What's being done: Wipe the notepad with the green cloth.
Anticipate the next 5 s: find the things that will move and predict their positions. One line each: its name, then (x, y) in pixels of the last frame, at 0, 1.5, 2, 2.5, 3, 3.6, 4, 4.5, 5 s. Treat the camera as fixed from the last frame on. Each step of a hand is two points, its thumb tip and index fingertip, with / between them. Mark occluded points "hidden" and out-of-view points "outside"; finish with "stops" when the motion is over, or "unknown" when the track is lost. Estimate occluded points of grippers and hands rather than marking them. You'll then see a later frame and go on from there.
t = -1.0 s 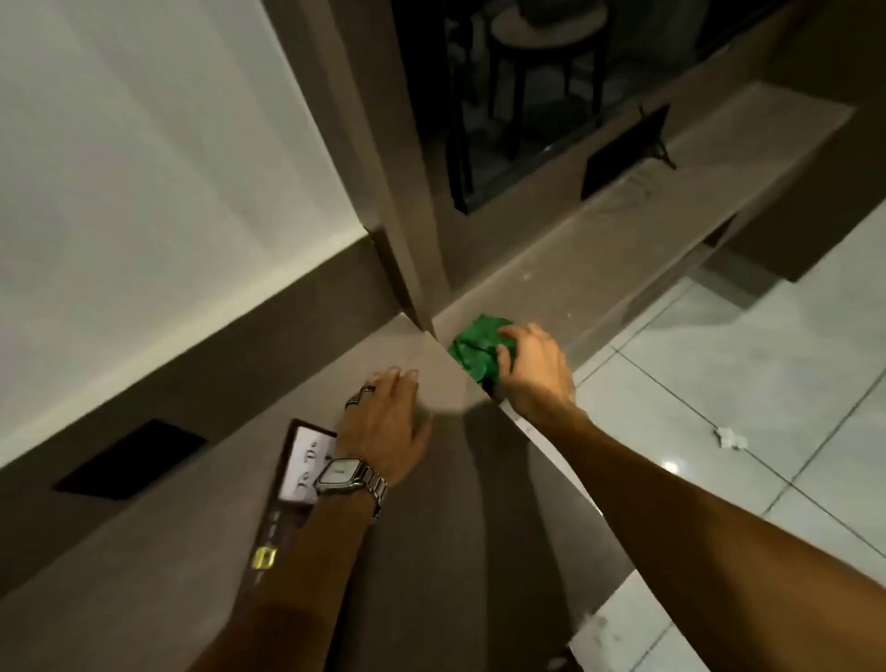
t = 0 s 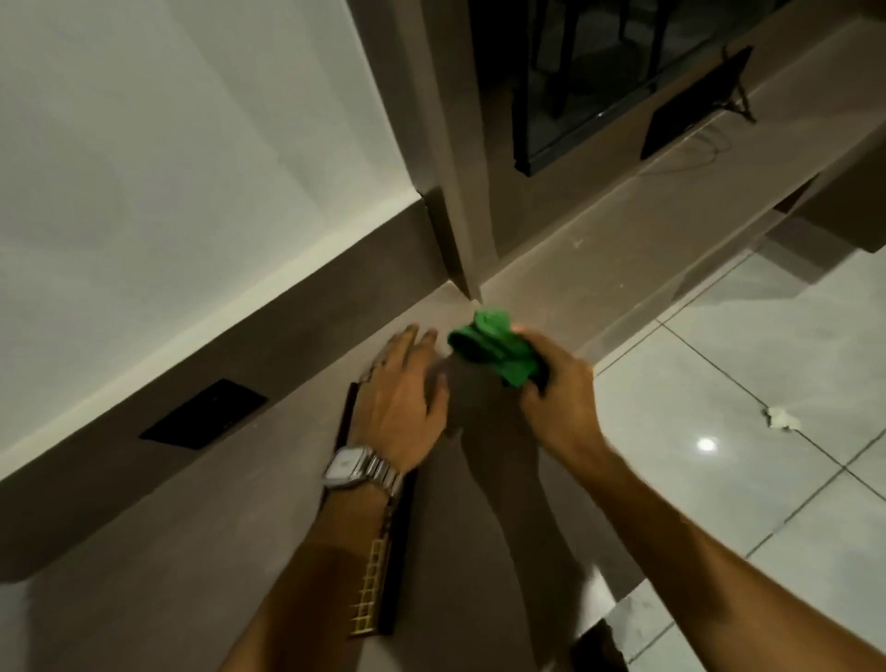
green cloth: (498, 349) (367, 567) (394, 501) (423, 469) (399, 535) (401, 471) (387, 496) (378, 543) (366, 502)
dark calendar notepad with To Do List note: (377, 513) (357, 542) (359, 536) (353, 534) (356, 531) (355, 524) (358, 523) stops
left hand: (448, 379)/(433, 326) (363, 584)/(331, 477) (350, 584)/(324, 474) (350, 576)/(323, 472) (346, 577)/(321, 473) (345, 580)/(321, 472) (344, 580)/(319, 473) (344, 580)/(318, 475) (339, 588)/(319, 475)
right hand: (522, 385)/(515, 333) (402, 553)/(370, 514) (429, 484)/(409, 451) (451, 473)/(445, 454) (429, 517)/(431, 502) (434, 472)/(437, 452) (423, 491)/(421, 467) (409, 539)/(402, 510) (393, 510)/(395, 466)

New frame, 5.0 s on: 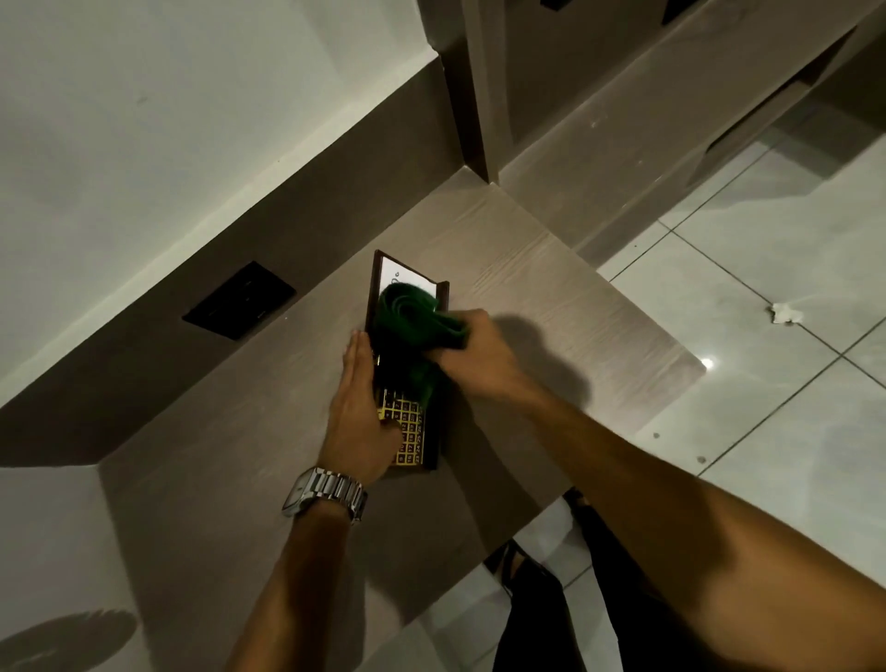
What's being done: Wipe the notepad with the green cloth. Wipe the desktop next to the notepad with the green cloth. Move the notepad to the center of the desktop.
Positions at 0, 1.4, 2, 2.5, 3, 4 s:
green cloth: (414, 333) (434, 329) (557, 155) (547, 184) (558, 196) (558, 196)
dark calendar notepad with To Do List note: (404, 363) (407, 361) (404, 351) (404, 351) (408, 362) (338, 397)
left hand: (390, 425)/(362, 329) (400, 418)/(365, 325) (553, 252)/(493, 216) (556, 254)/(496, 221) (396, 288)/(383, 278) (234, 464)/(226, 450)
right hand: (432, 361)/(429, 327) (447, 345)/(451, 334) (566, 174)/(569, 144) (549, 179)/(541, 187) (393, 226)/(381, 223) (388, 303)/(382, 310)

